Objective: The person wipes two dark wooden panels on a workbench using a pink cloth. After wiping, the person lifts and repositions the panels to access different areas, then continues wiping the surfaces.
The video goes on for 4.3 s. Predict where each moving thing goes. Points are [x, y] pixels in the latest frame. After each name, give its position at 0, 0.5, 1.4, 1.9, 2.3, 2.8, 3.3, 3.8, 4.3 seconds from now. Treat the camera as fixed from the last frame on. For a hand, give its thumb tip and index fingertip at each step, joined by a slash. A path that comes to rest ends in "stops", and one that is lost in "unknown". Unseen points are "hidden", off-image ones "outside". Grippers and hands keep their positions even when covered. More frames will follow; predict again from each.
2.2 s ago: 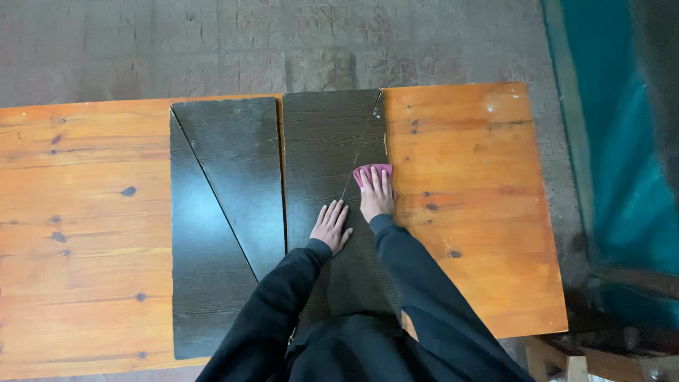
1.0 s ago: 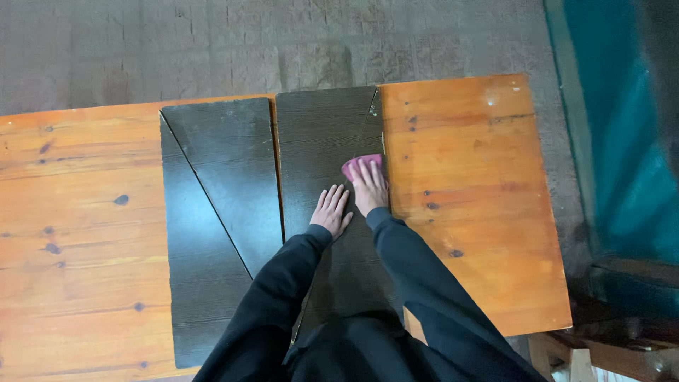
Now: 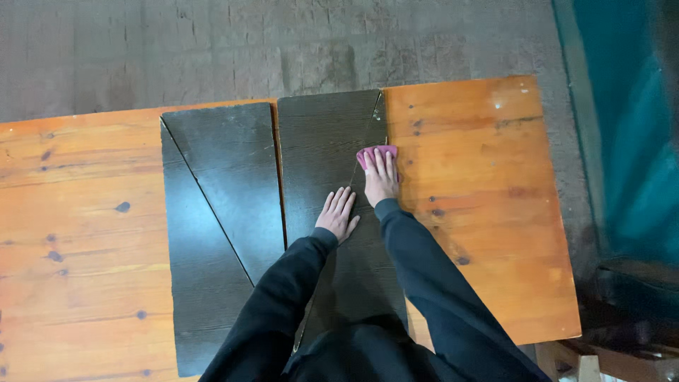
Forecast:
pink cloth: [377, 156] [370, 152] [362, 153] [365, 141] [376, 125] [379, 119] [383, 110] [382, 107] [380, 114]
left hand: [361, 217]/[356, 191] [362, 213]/[357, 189] [364, 206]/[361, 183] [364, 201]/[360, 178] [365, 196]/[361, 175] [370, 186]/[365, 164] [372, 181]/[369, 160] stops
right hand: [367, 171]/[364, 151] [364, 168]/[357, 151] [357, 171]/[348, 158] [367, 154]/[355, 142] [383, 136]/[365, 127] [388, 133]/[370, 121] [393, 127]/[380, 109] [393, 120]/[378, 106] [390, 121]/[378, 114]

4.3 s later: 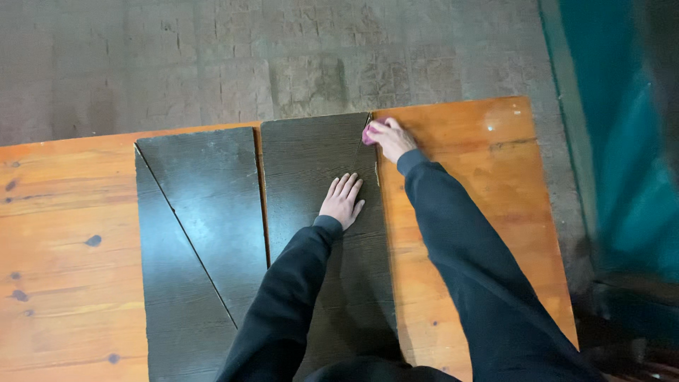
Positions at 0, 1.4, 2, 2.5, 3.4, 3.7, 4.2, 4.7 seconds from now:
pink cloth: [371, 134] [367, 147] [367, 210] [356, 256] [253, 361] [226, 348] [194, 367] [194, 376]
left hand: [364, 202]/[362, 179] [368, 205]/[364, 180] [356, 246]/[351, 219] [344, 292]/[336, 268] [242, 369]/[232, 344] [200, 381]/[176, 354] outside/[168, 357] outside/[170, 354]
right hand: [381, 141]/[368, 134] [377, 159]/[363, 148] [376, 220]/[361, 209] [358, 270]/[347, 251] [257, 378]/[240, 367] [218, 367]/[211, 345] outside/[176, 374] outside

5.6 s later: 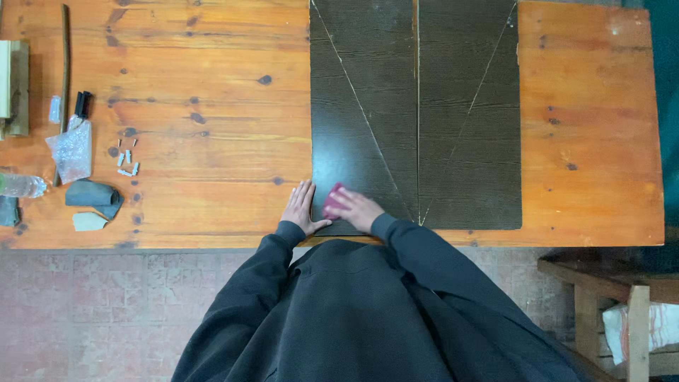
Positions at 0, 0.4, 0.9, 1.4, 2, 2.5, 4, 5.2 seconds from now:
pink cloth: [335, 201] [341, 188] [333, 173] [395, 168] [358, 174] [378, 171] [367, 171] [332, 166]
left hand: [333, 225]/[316, 182] [331, 218]/[316, 178] [323, 208]/[309, 170] [329, 206]/[318, 172] [330, 202]/[317, 172] [351, 200]/[337, 171] [334, 201]/[331, 173] [320, 194]/[311, 160]
right hand: [341, 217]/[324, 210] [343, 205]/[329, 195] [332, 188]/[323, 179] [383, 180]/[385, 160] [349, 189]/[342, 170] [372, 188]/[365, 169] [357, 184]/[355, 165] [325, 182]/[318, 163]

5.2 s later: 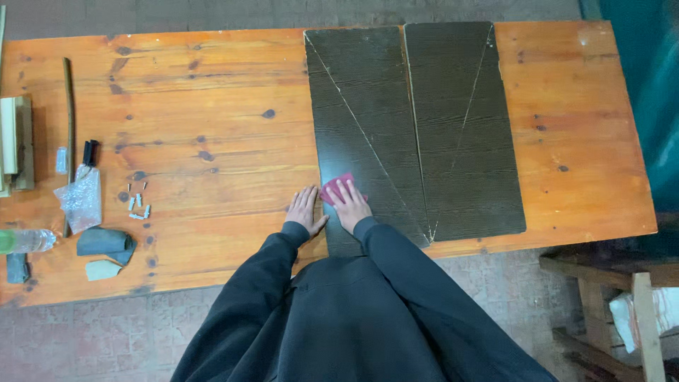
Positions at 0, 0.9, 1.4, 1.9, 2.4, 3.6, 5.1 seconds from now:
pink cloth: [339, 189] [334, 189] [347, 175] [350, 188] [377, 186] [389, 180] [402, 199]
left hand: [330, 217]/[319, 185] [329, 216]/[315, 184] [328, 213]/[318, 186] [329, 209]/[322, 185] [333, 209]/[326, 185] [335, 207]/[328, 183] [338, 206]/[331, 182]
right hand: [333, 205]/[326, 187] [334, 206]/[322, 190] [345, 192]/[334, 173] [347, 205]/[336, 187] [374, 203]/[364, 187] [380, 192]/[377, 172] [402, 216]/[389, 201]

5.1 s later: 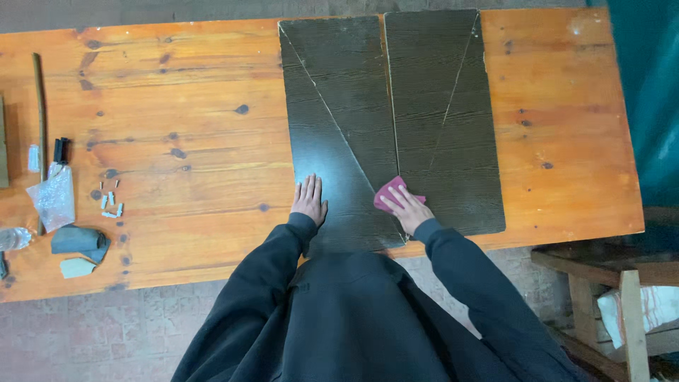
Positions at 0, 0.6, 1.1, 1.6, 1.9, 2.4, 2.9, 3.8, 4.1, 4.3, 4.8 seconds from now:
pink cloth: [393, 194] [394, 210] [398, 210] [392, 191] [387, 188] [379, 170] [383, 160] [350, 158] [338, 177] [342, 192] [438, 176]
left hand: [328, 201]/[321, 176] [327, 202]/[321, 177] [327, 202]/[321, 178] [338, 213]/[338, 188] [340, 213]/[340, 189] [340, 212]/[341, 188] [338, 209]/[338, 185] [323, 210]/[320, 186] [318, 208]/[312, 184] [324, 207]/[318, 183] [395, 212]/[391, 189]
right hand: [393, 211]/[380, 196] [396, 228]/[381, 214] [399, 227]/[385, 215] [390, 208]/[380, 191] [384, 204]/[372, 189] [374, 186]/[367, 168] [379, 175]/[370, 156] [344, 171]/[340, 151] [335, 193]/[328, 175] [344, 205]/[335, 189] [434, 186]/[431, 170]

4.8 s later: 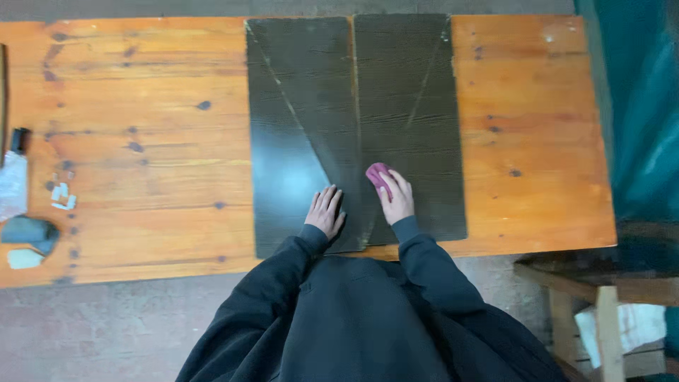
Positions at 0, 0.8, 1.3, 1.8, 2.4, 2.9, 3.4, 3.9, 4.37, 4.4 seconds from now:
pink cloth: [379, 176] [489, 190] [501, 199] stops
dark triangular wooden panel: [428, 167] [428, 167] [428, 167] [424, 162] [422, 163] [430, 165] [473, 158] [545, 161] [563, 164] [563, 164]
left hand: [345, 212]/[341, 189] [434, 219]/[430, 193] [418, 220]/[413, 195] [410, 244]/[403, 206] [403, 245]/[402, 205] [407, 248]/[405, 207] [446, 247]/[446, 206] [521, 246]/[520, 208] [529, 246]/[534, 213] [530, 246]/[534, 213]
right hand: [383, 187]/[380, 171] [474, 205]/[476, 187] [458, 206]/[458, 191] [446, 195]/[453, 198] [455, 185]/[457, 197] [467, 184]/[466, 197] [508, 181]/[502, 194] [581, 179]/[569, 193] [596, 184]/[582, 198] [597, 185]/[582, 199]

